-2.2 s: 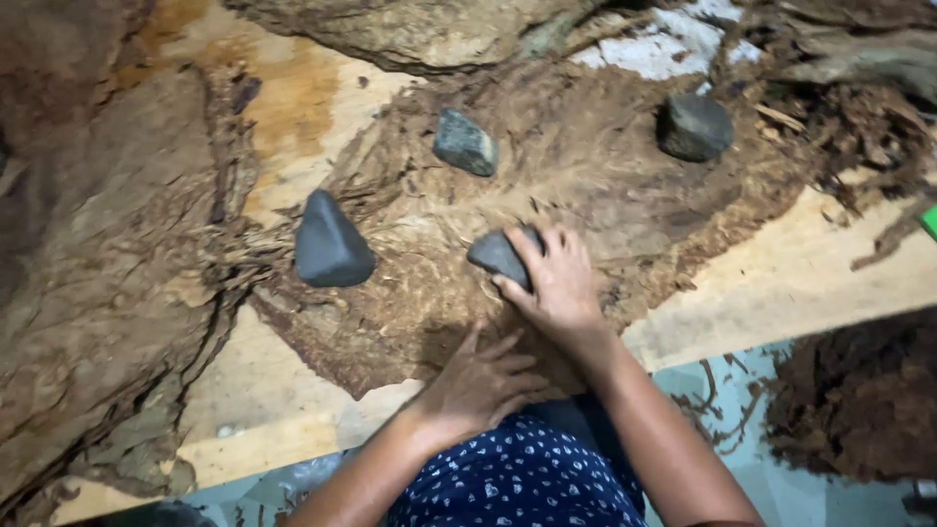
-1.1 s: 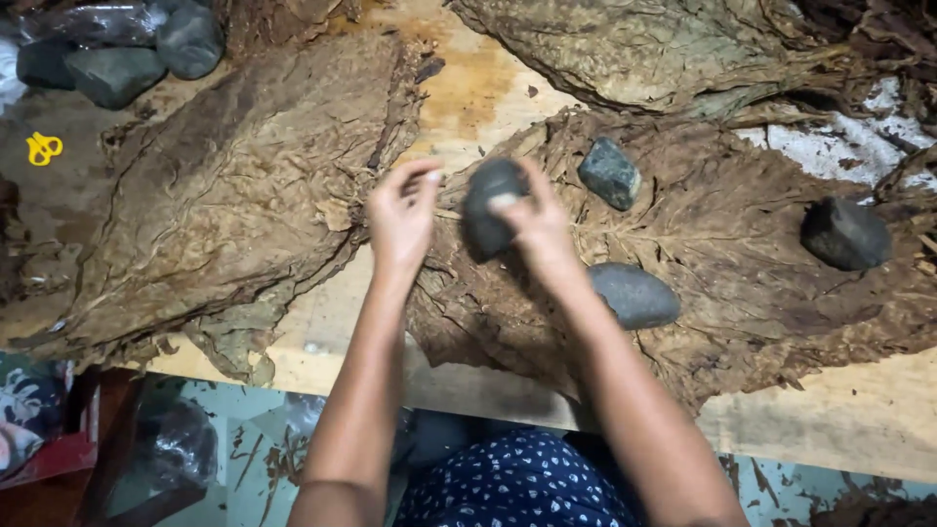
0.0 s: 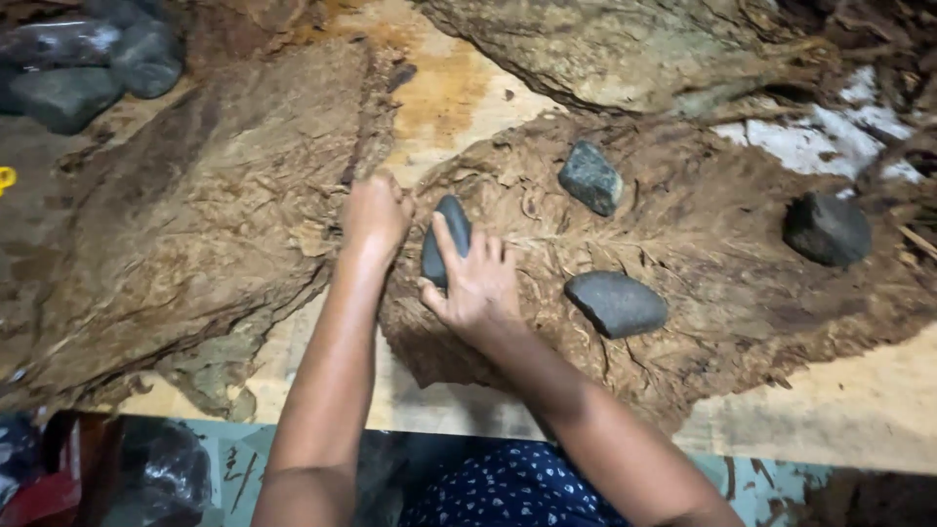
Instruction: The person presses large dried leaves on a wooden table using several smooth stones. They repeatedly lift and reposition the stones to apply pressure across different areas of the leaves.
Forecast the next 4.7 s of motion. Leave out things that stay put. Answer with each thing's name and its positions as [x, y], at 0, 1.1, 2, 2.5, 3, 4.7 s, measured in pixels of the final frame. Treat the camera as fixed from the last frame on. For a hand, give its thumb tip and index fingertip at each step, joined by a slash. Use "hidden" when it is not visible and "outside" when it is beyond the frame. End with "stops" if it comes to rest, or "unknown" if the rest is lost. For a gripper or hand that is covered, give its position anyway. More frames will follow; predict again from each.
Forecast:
large brown dried leaf: [666, 263] [448, 349] stops
large tan dried leaf with dark patch: [198, 220] [198, 220] [198, 220] [225, 199] [218, 203] [461, 150]
left hand: [409, 197]/[396, 195] [583, 233]/[542, 175] [495, 224]/[493, 212] outside outside outside
right hand: [424, 286]/[438, 216] [661, 210]/[685, 180] [661, 208]/[684, 175] unknown

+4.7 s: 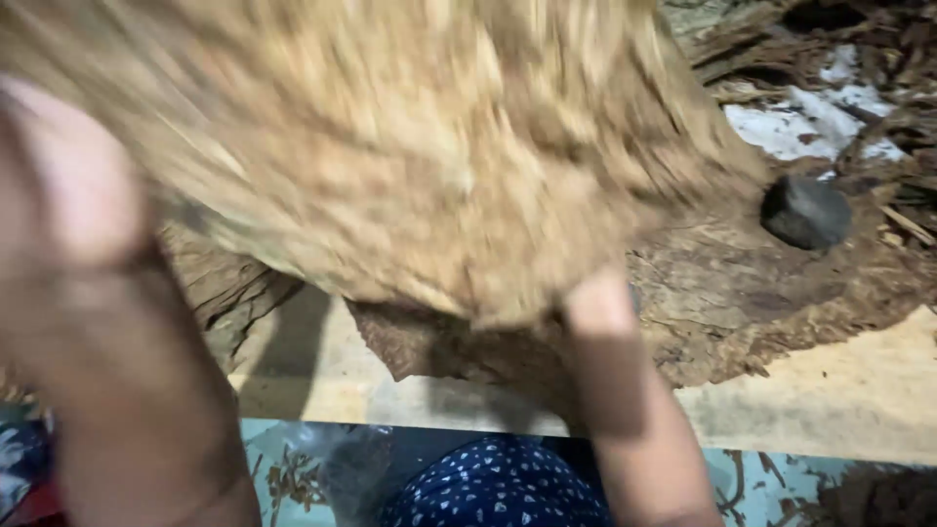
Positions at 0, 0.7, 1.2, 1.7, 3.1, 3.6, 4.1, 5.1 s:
dark triangular smooth stone: hidden hidden hidden [403, 282] [441, 249] stops
large tan dried leaf with dark patch: [425, 146] [624, 250] [616, 246] [609, 249] [639, 250] [649, 257] [606, 262] [617, 259]
left hand: outside [416, 210]/[413, 198] [452, 164]/[447, 166] [432, 169]/[428, 185] [501, 155]/[482, 137] [481, 115]/[483, 120] [559, 186]/[569, 168] [561, 123]/[554, 118]
right hand: [527, 171]/[504, 157] outside [409, 288]/[421, 252] [386, 311]/[400, 239] [492, 218]/[493, 193] [531, 227]/[545, 193] [606, 92]/[602, 82] [673, 113]/[726, 74]

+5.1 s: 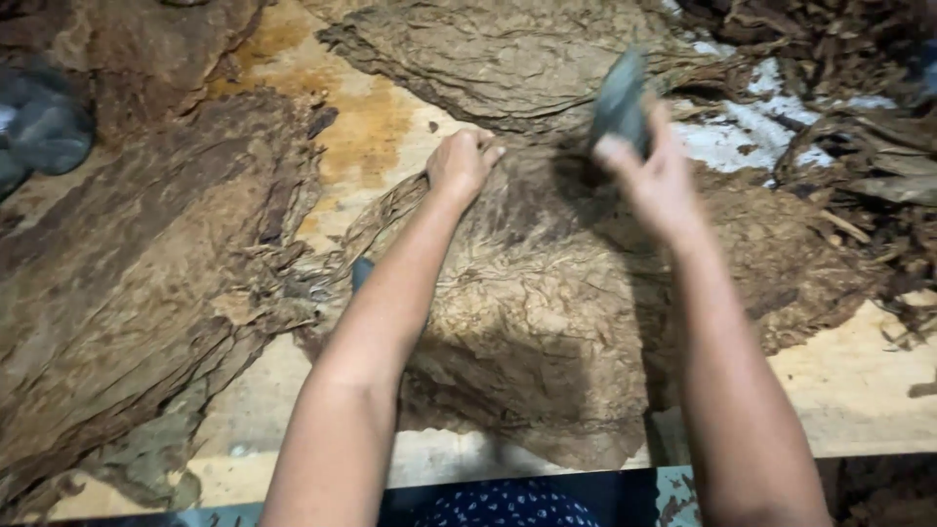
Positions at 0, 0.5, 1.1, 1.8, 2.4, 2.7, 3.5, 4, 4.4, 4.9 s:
speckled green-gray angular stone: [622, 105] [591, 197] [601, 190] [508, 155] [508, 170] stops
gray oblong smooth stone: hidden hidden hidden hidden hidden hidden [572, 361] [704, 437] [547, 364] [570, 362]
large tan dried leaf with dark patch: [571, 278] [562, 273] [550, 282] [548, 285] [576, 286] [590, 289] [585, 280] [594, 291] [594, 291] [564, 271]
left hand: [501, 149]/[493, 143] [498, 144]/[493, 144] [425, 168]/[418, 174] [437, 164]/[432, 172] [551, 378]/[523, 366] [549, 421]/[564, 407] [535, 391]/[555, 364] [513, 427]/[582, 433] [536, 461]/[562, 446] [675, 344]/[683, 315]
right hand: [600, 141]/[647, 96] [575, 226]/[608, 184] [585, 218]/[617, 183] [506, 190]/[530, 145] [686, 302]/[687, 276] [719, 422]/[713, 387] [545, 371]/[579, 360] [684, 469]/[716, 390] [534, 392]/[548, 336] [769, 272]/[791, 276]

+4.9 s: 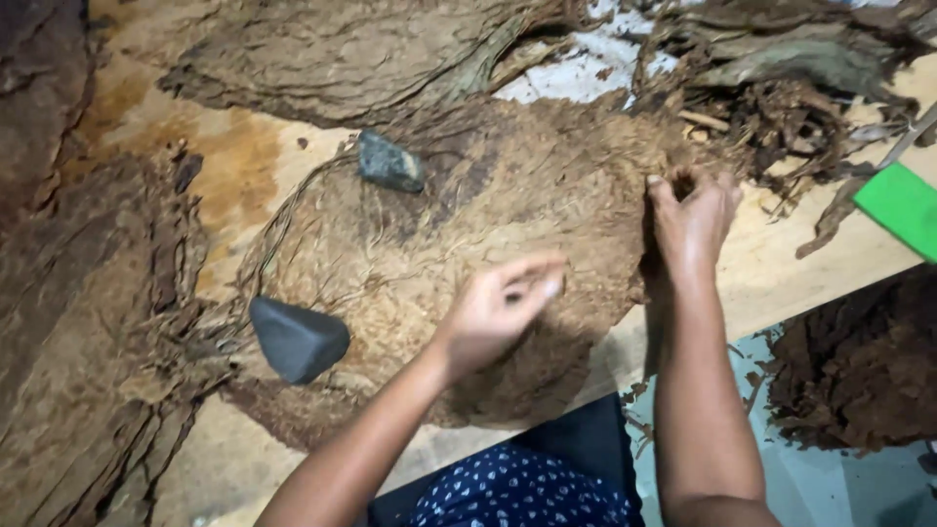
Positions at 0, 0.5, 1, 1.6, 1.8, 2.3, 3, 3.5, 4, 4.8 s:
dark rounded rough stone: hidden [615, 133] [615, 127] [765, 137] [650, 205] [620, 214] [682, 144] [715, 129] [679, 132] [654, 158]
large tan dried leaf with dark patch: [476, 242] [469, 243] [465, 239] [460, 243] [482, 253] [514, 251] [513, 248] [515, 242] [475, 248] [475, 248]
left hand: [564, 282]/[569, 251] [559, 206]/[564, 177] [581, 172]/[576, 171] [579, 136]/[583, 113] [595, 147]/[590, 132] [598, 118]/[590, 108] [607, 135]/[596, 128] [591, 124]/[578, 111] unknown
right hand: [657, 184]/[677, 181] [595, 170]/[627, 111] [626, 139]/[626, 105] [758, 146]/[809, 106] [664, 210]/[692, 157] [605, 237]/[631, 177] [707, 131]/[695, 115] [736, 113]/[730, 107] [660, 151]/[708, 99] [488, 183]/[476, 143]

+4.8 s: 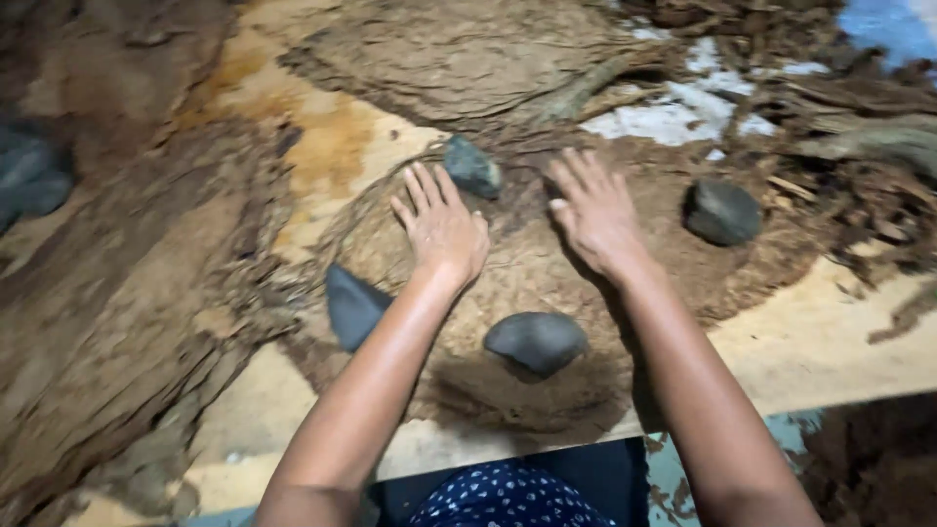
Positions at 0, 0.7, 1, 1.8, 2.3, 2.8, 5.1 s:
large golden-brown dried leaf: [124, 307] [124, 307] [124, 307] [124, 307] [124, 307] [124, 307] [91, 146]
left hand: [477, 218]/[439, 171] [471, 225]/[426, 192] [473, 225]/[427, 193] [468, 224]/[421, 193] [466, 220]/[415, 188] [228, 309]/[208, 293] outside
right hand: [557, 204]/[553, 165] [568, 202]/[578, 172] [583, 212]/[593, 183] [581, 210]/[594, 183] [577, 211]/[591, 181] [574, 210]/[589, 178] [503, 207]/[459, 198]

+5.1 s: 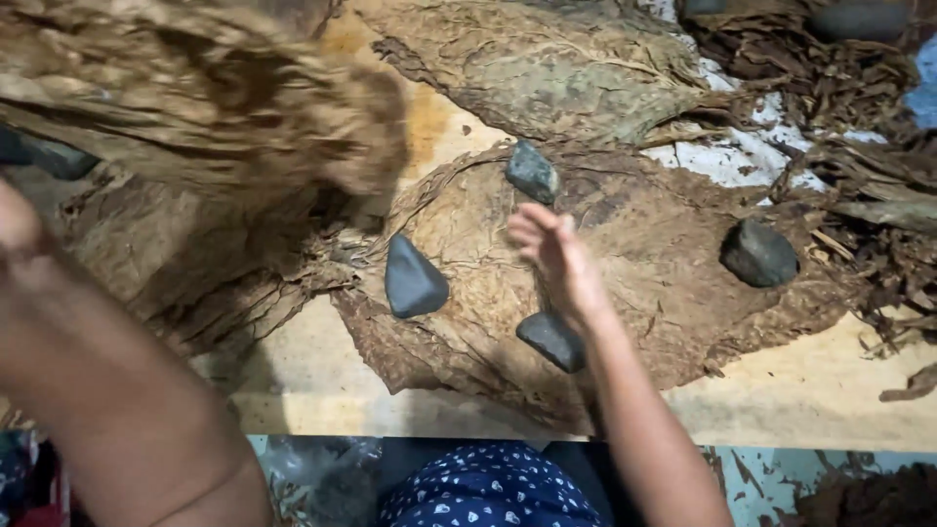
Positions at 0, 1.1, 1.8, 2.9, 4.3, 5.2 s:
dark triangular smooth stone: [414, 280] [414, 280] [402, 300] [422, 256] [422, 240] [422, 240]
speckled green-gray angular stone: [531, 173] [531, 173] [531, 173] [531, 173] [570, 158] [547, 253]
large golden-brown dried leaf: [205, 95] [564, 281] [568, 284] [569, 273] [566, 280] [561, 300]
left hand: outside [399, 235]/[403, 258] [412, 231]/[409, 214] [381, 261]/[386, 265] [530, 208]/[519, 195] [544, 189]/[536, 187]
right hand: [567, 214]/[524, 199] [686, 273]/[741, 265] [390, 328]/[408, 267] [400, 291]/[421, 234] [565, 164]/[584, 156] [550, 278]/[564, 241]

